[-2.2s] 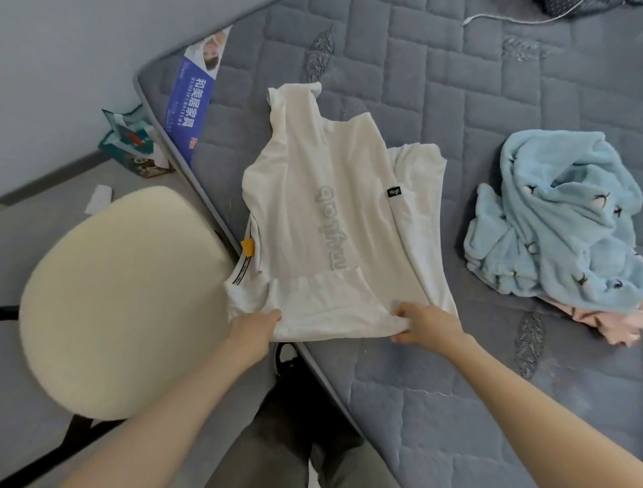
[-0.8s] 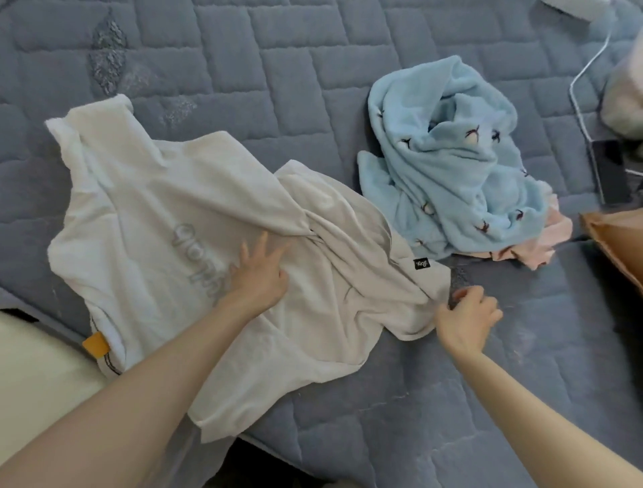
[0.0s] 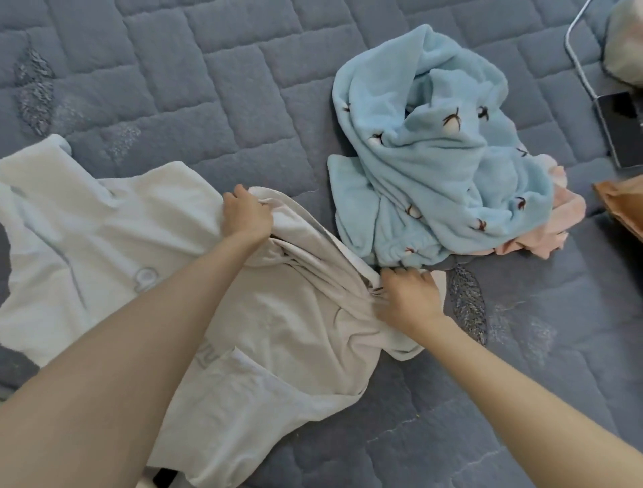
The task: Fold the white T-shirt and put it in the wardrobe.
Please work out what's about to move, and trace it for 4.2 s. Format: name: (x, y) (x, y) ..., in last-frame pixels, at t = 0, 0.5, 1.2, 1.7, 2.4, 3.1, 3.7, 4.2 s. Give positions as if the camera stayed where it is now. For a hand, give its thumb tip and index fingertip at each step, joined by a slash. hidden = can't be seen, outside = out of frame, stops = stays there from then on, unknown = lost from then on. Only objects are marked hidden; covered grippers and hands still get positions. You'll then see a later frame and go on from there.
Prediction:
white T-shirt: (231, 302) (284, 279) (267, 271) (254, 273) (241, 277) (230, 287) (217, 277) (241, 288)
left hand: (265, 201)/(240, 188) (302, 84)/(313, 75) (253, 255)/(257, 229) (131, 397)/(129, 367) (16, 325)/(14, 325) outside outside/(12, 289) (46, 279)/(48, 295)
right hand: (381, 295)/(385, 279) (465, 251)/(482, 257) (335, 315)/(331, 302) (256, 385)/(254, 373) (148, 298)/(136, 278) (83, 210)/(79, 176) (135, 231)/(106, 242) (114, 283)/(115, 218)

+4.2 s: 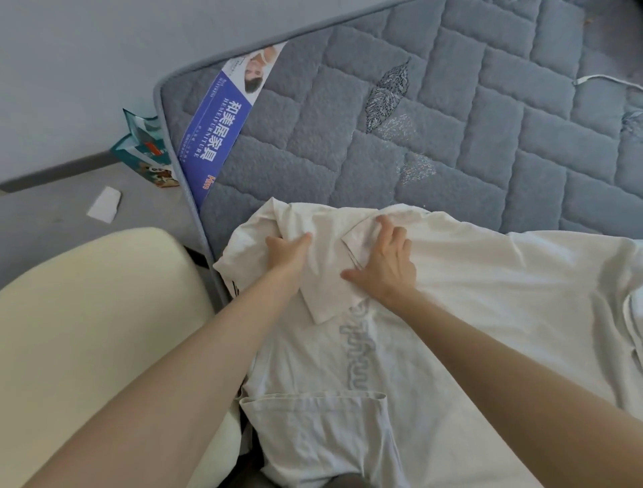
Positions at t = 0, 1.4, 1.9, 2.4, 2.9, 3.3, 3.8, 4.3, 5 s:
white T-shirt: (422, 352) (428, 360) (417, 346) (379, 382) (391, 368) (396, 367) (409, 386) (503, 377) (510, 372)
left hand: (307, 232)/(289, 238) (270, 236)/(259, 230) (253, 280)/(222, 258) (243, 371)/(240, 339) (258, 414)/(234, 363) (245, 398)/(241, 387) (256, 420)/(246, 417) (468, 429)/(458, 361) (443, 416)/(428, 387)
right hand: (341, 269)/(378, 225) (417, 263)/(424, 259) (274, 366)/(282, 350) (286, 283)/(261, 263) (281, 273)/(234, 250) (287, 268)/(286, 261) (296, 264)/(284, 258) (470, 255)/(450, 238) (488, 316)/(505, 302)

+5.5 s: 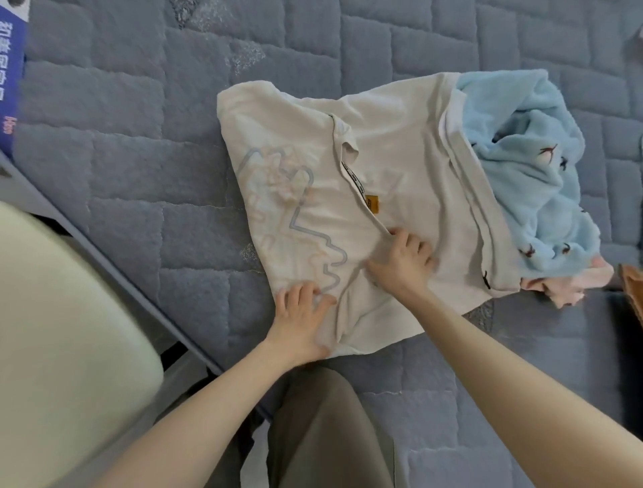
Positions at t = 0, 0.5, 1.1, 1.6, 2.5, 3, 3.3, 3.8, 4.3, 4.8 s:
white T-shirt: (367, 211) (364, 218) (364, 218) (363, 225) (368, 215) (362, 219) (328, 227) (215, 256) (221, 253) (231, 252)
left hand: (329, 344)/(332, 299) (306, 355)/(314, 337) (291, 279)/(289, 278) (241, 129)/(221, 101) (252, 134)/(248, 144) (250, 162)/(247, 163) (207, 176)/(208, 174) (77, 193)/(80, 195) (112, 208)/(108, 178) (313, 207)/(329, 188)
right hand: (371, 262)/(395, 234) (402, 307)/(406, 286) (375, 268)/(367, 250) (338, 139)/(364, 122) (298, 176)/(306, 176) (275, 296)/(279, 282) (264, 308)/(262, 292) (134, 359)/(137, 339) (230, 305)/(227, 297) (372, 324)/(376, 297)

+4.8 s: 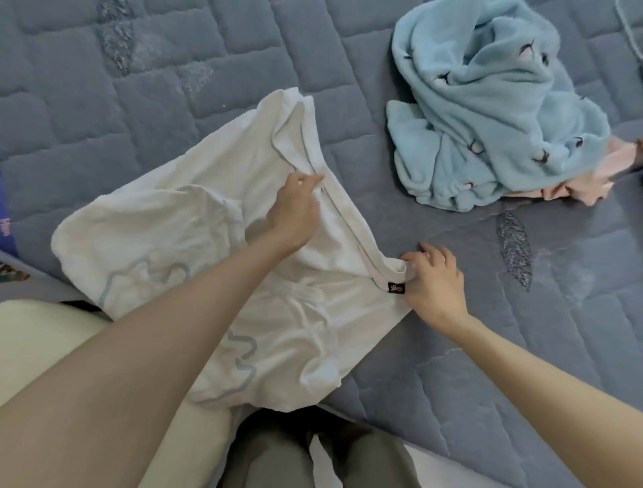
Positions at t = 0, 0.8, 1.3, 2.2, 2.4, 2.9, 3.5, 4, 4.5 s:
white T-shirt: (251, 267) (298, 248) (300, 252) (268, 246) (274, 246) (264, 241) (254, 254) (236, 289) (236, 294)
left hand: (312, 195)/(321, 171) (351, 147)/(355, 137) (356, 162)/(355, 159) (291, 109)/(287, 103) (260, 85)/(263, 75) (272, 117)/(284, 91) (112, 294)/(95, 282) (192, 354)/(170, 347) (220, 380)/(207, 386)
right hand: (411, 286)/(405, 260) (449, 253)/(463, 252) (458, 255)/(463, 260) (327, 156)/(334, 158) (341, 150)/(346, 159) (346, 160)/(351, 149) (233, 263)/(227, 257) (130, 290)/(87, 300) (131, 271)/(118, 279)

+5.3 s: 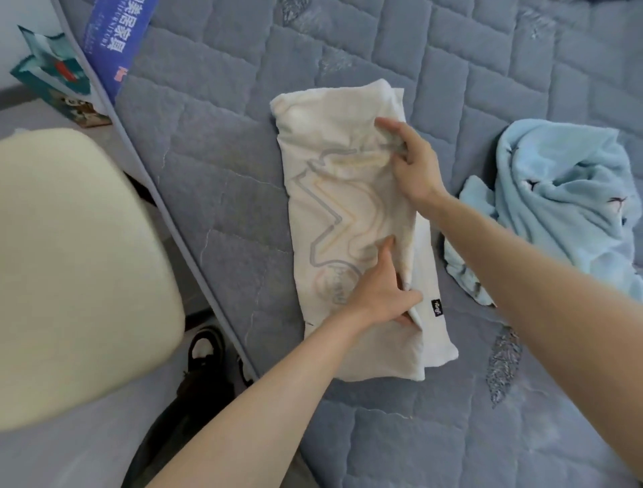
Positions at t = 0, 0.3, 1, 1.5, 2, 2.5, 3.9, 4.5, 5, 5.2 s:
white T-shirt: (357, 231) (366, 232) (365, 236) (366, 238) (366, 239) (373, 236) (289, 256) (290, 222) (293, 218) (296, 207)
left hand: (413, 294)/(396, 235) (367, 262)/(362, 237) (349, 272)/(321, 266) (341, 292)/(316, 287) (325, 176)/(316, 182) (307, 148)/(308, 146) (221, 292)/(196, 270) (243, 214)/(233, 162) (250, 198)/(234, 194) (241, 159)/(236, 169)
right hand: (405, 168)/(380, 128) (408, 203)/(420, 191) (423, 262)/(431, 268) (428, 287)/(433, 278) (402, 178)/(411, 185) (422, 158)/(423, 159) (355, 309)/(379, 288) (348, 239)/(374, 192) (341, 226)/(349, 232) (357, 204)/(360, 209)

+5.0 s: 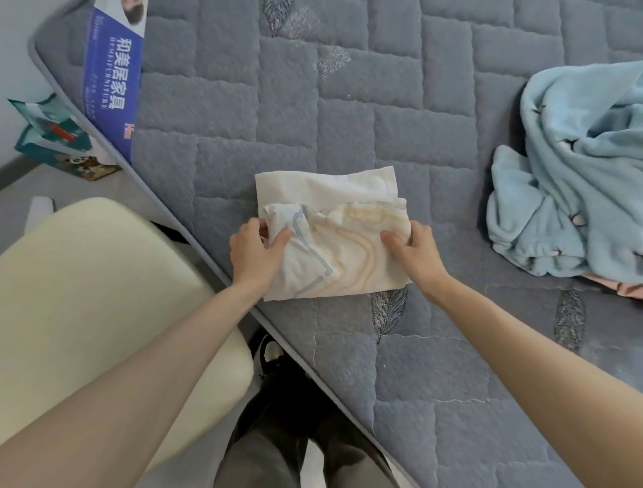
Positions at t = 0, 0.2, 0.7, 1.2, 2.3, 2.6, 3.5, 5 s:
white T-shirt: (334, 236) (336, 227) (331, 217) (328, 221) (306, 276) (217, 438) hidden hidden
left hand: (289, 227)/(271, 226) (274, 193)/(269, 203) (273, 187)/(265, 192) (311, 211)/(305, 179) (247, 265)/(209, 243) (117, 471)/(47, 442) unknown
right hand: (382, 233)/(391, 237) (396, 209)/(398, 213) (391, 190)/(396, 175) (341, 212)/(340, 182) (337, 237)/(364, 191) (247, 366)/(257, 281) unknown

